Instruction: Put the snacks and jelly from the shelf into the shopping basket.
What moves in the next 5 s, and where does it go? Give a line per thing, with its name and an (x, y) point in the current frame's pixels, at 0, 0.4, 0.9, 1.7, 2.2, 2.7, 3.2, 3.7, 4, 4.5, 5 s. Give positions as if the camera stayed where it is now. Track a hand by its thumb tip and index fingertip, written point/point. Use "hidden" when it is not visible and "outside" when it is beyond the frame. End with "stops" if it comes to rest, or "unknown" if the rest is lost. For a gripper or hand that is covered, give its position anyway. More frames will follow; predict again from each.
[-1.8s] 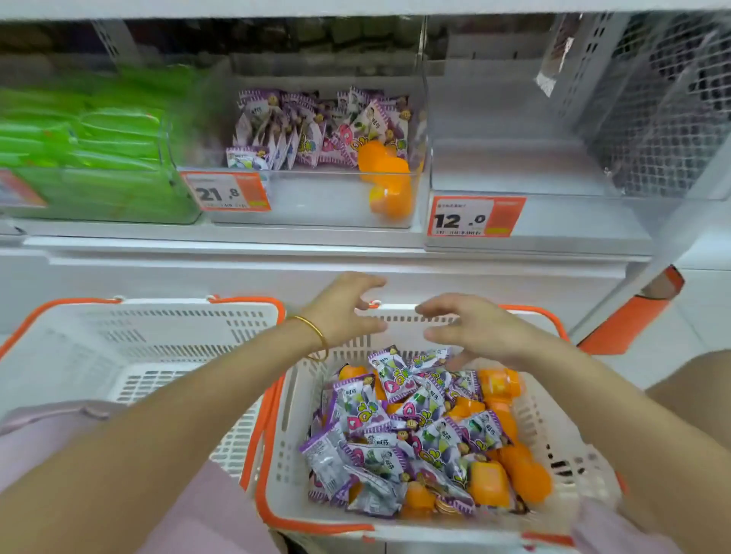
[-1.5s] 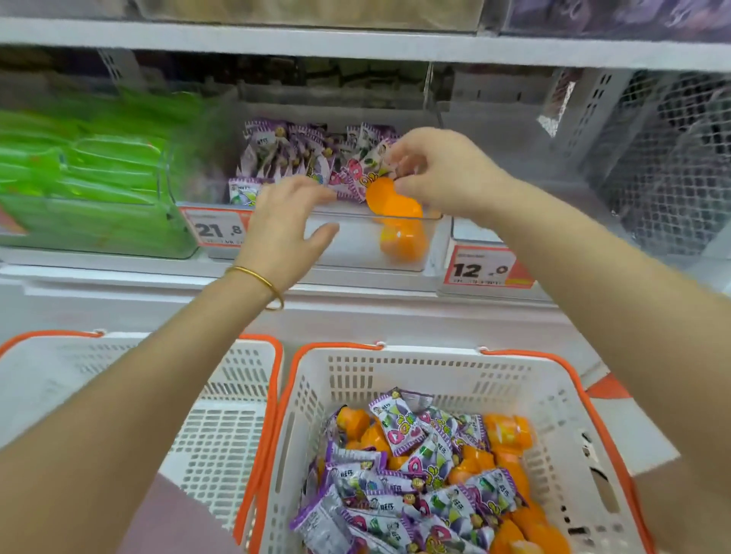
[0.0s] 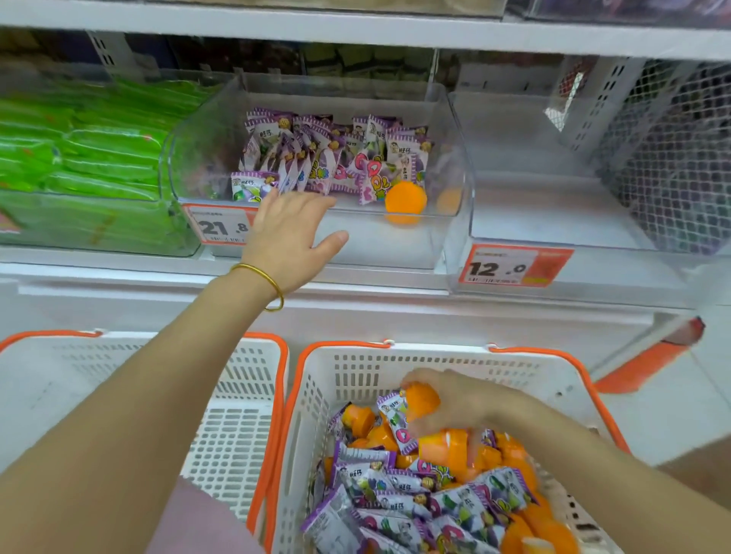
pair of orange jelly cups: (435, 430) (423, 411) (423, 411) (423, 411) (423, 411) (423, 411) hidden hidden hidden hidden hidden
orange jelly cup: (405, 201) (405, 201) (405, 201) (329, 170) (316, 151) (402, 119) (479, 527) outside stops
bunch of purple snack packets: (323, 167) (323, 167) (323, 167) (307, 163) (308, 154) (348, 149) (407, 429) (402, 447) (402, 447) hidden hidden
bunch of purple snack packets: hidden hidden hidden hidden hidden hidden (333, 167) (333, 167) (333, 167) (318, 164) (314, 157)
left hand: (346, 232)/(333, 201) (294, 183)/(285, 156) (253, 212)/(254, 135) (304, 192)/(285, 122) (312, 183)/(302, 133) (362, 176)/(347, 99) (436, 482)/(418, 393) (382, 280)/(393, 246) (294, 162)/(272, 117) (301, 189)/(269, 100) (307, 161)/(272, 113)
right hand: (406, 434)/(397, 381) (389, 168)/(388, 153) (381, 181)/(422, 152) (316, 183)/(355, 132) (306, 170)/(325, 116) (374, 170)/(363, 92) (439, 485)/(430, 405) (423, 300)/(406, 268) (359, 160)/(386, 130) (327, 141)/(384, 128) (313, 150)/(338, 134)

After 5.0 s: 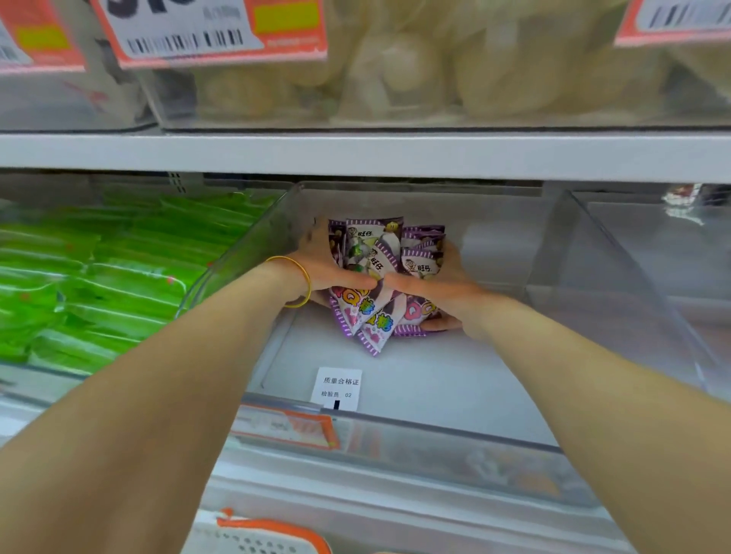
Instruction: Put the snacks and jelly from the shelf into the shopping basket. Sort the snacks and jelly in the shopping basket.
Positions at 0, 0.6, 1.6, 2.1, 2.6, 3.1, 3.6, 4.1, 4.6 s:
bunch of purple snack packets: (384, 282) (379, 285) (455, 336) hidden hidden hidden hidden hidden hidden
purple snack packet: hidden hidden hidden (371, 429) (371, 429) (351, 299) (382, 281) outside hidden
purple snack packet: hidden hidden hidden (513, 403) (513, 403) (419, 268) (417, 252) outside hidden
left hand: (375, 285)/(332, 221) (394, 279)/(345, 233) (446, 262)/(432, 287) unknown
right hand: (384, 278)/(416, 251) (388, 284)/(418, 247) (457, 264)/(418, 268) unknown

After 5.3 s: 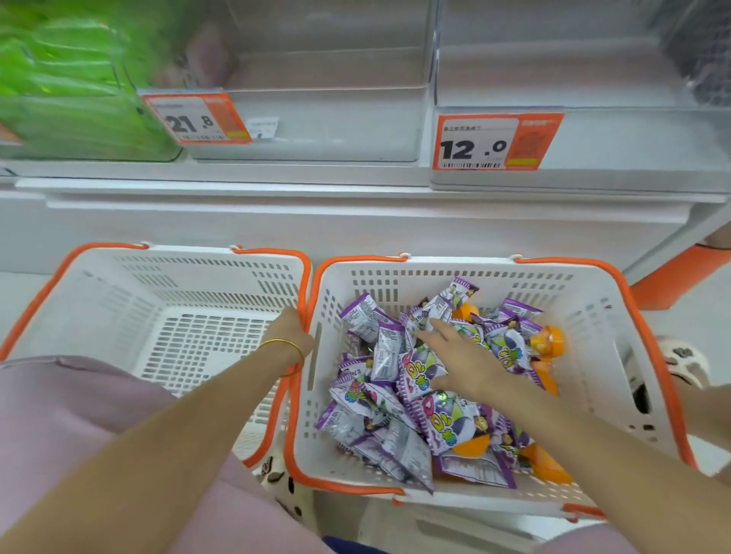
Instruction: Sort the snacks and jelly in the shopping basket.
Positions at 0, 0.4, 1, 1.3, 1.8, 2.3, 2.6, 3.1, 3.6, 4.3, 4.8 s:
white basket with orange handles: (171, 343) (235, 353) (220, 350) stops
handful of purple snack packets: hidden hidden (500, 356) (500, 356) (496, 357) (512, 353) (506, 352) (487, 340) (301, 310) (288, 371) (288, 371)
left hand: (299, 336)/(296, 326) (370, 353)/(369, 335) (444, 349)/(431, 315) (454, 347)/(440, 342) (495, 315)/(438, 316) (524, 339)/(460, 301) (514, 335)/(464, 303) (500, 311)/(478, 287) (299, 286)/(279, 262) (425, 327)/(417, 293) (424, 329)/(418, 309)
right hand: (427, 382)/(414, 327) (472, 366)/(461, 312) (497, 355)/(514, 319) (529, 339)/(530, 309) (503, 339)/(515, 324) (540, 346)/(553, 322) (535, 330)/(533, 323) (520, 309)/(509, 296) (319, 283)/(308, 270) (511, 306)/(529, 285) (489, 305)/(511, 295)

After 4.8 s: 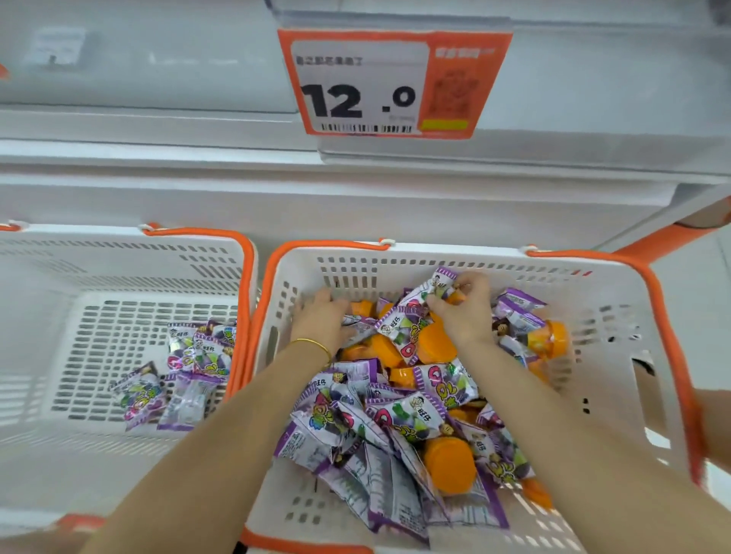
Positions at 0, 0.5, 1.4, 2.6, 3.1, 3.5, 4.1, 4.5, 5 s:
handful of purple snack packets: (383, 326) (355, 343) (378, 411) (126, 336) (167, 413) stops
handful of purple snack packets: hidden hidden hidden hidden hidden (378, 381) (378, 381) (399, 386) (411, 337)
left hand: (353, 323)/(348, 298) (324, 326)/(309, 311) (351, 417)/(317, 358) (102, 316)/(48, 227) (140, 333)/(117, 306) (335, 401)/(336, 343) (345, 413)/(350, 342) (348, 415)/(353, 356) (350, 378)/(339, 357)
right hand: (428, 295)/(455, 282) (402, 307)/(410, 316) (416, 394)/(427, 365) (89, 225)/(84, 244) (222, 260)/(217, 266) (403, 360)/(403, 344) (421, 398)/(434, 386) (437, 399)/(457, 388) (483, 353)/(506, 353)

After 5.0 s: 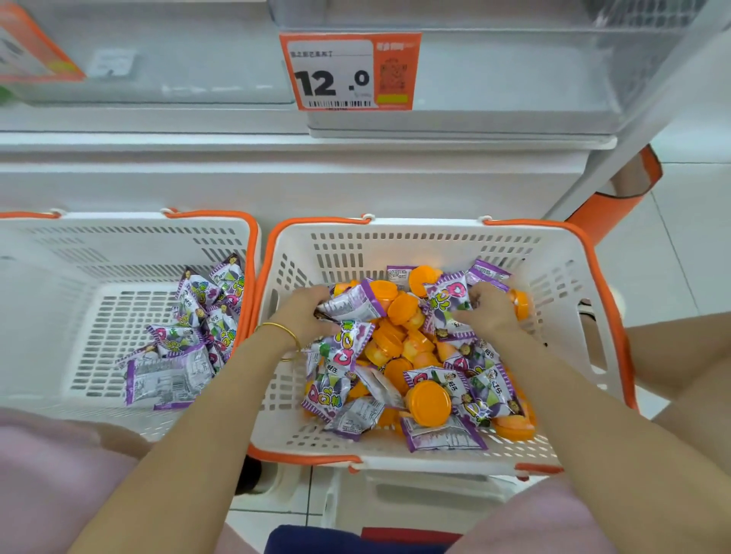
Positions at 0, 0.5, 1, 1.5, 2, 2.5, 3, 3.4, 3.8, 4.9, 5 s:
handful of purple snack packets: (394, 306) (398, 306) (414, 347) (411, 350) (404, 314) (303, 259) (139, 322) stops
small stack of purple snack packets: hidden hidden hidden hidden hidden hidden (382, 355) (382, 355) (354, 367) (425, 336) (428, 332)
left hand: (339, 328)/(329, 310) (369, 321)/(370, 302) (376, 367)/(370, 347) (389, 369)/(367, 344) (382, 332)/(381, 317) (248, 277)/(244, 262) (199, 257)/(172, 246) (335, 368)/(322, 338) (346, 359)/(331, 354) (420, 316)/(395, 301) (425, 304)/(398, 291)
right hand: (453, 309)/(470, 305) (450, 320)/(472, 313) (469, 348)/(483, 343) (440, 342)/(461, 333) (431, 301)/(437, 299) (303, 234)/(310, 234) (300, 257)/(301, 259) (446, 341)/(447, 325) (453, 360)/(464, 369) (481, 328)/(473, 311) (473, 323)/(471, 306)

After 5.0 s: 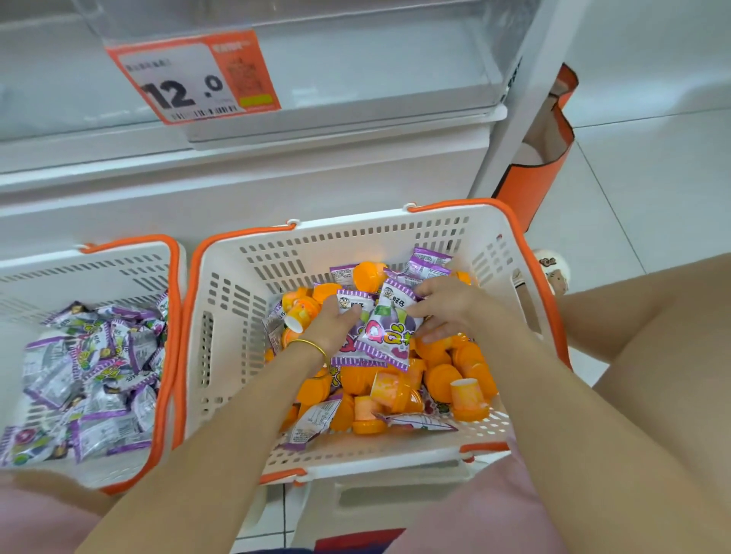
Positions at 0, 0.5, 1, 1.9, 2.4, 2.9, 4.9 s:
small stack of purple snack packets: (377, 328) (343, 306) (338, 306) (328, 316) (257, 301) (99, 373) (99, 373)
handful of purple snack packets: (425, 267) (425, 267) (412, 276) (409, 286) (303, 281) (102, 365) (102, 365)
purple snack packet: (312, 423) (312, 423) (312, 423) (312, 423) (312, 423) (312, 423) (312, 368)
purple snack packet: (418, 423) (418, 423) (418, 423) (418, 423) (418, 423) (418, 423) (428, 390)
left hand: (360, 301)/(336, 292) (356, 290)/(308, 282) (356, 280)/(314, 284) (338, 298)/(316, 295) (232, 287)/(207, 296) (37, 282)/(21, 294) (302, 350)/(308, 343)
right hand: (407, 313)/(408, 296) (407, 289)/(433, 257) (404, 294)/(427, 247) (427, 289)/(419, 272) (297, 292)/(301, 266) (153, 268)/(168, 246) (408, 358)/(412, 364)

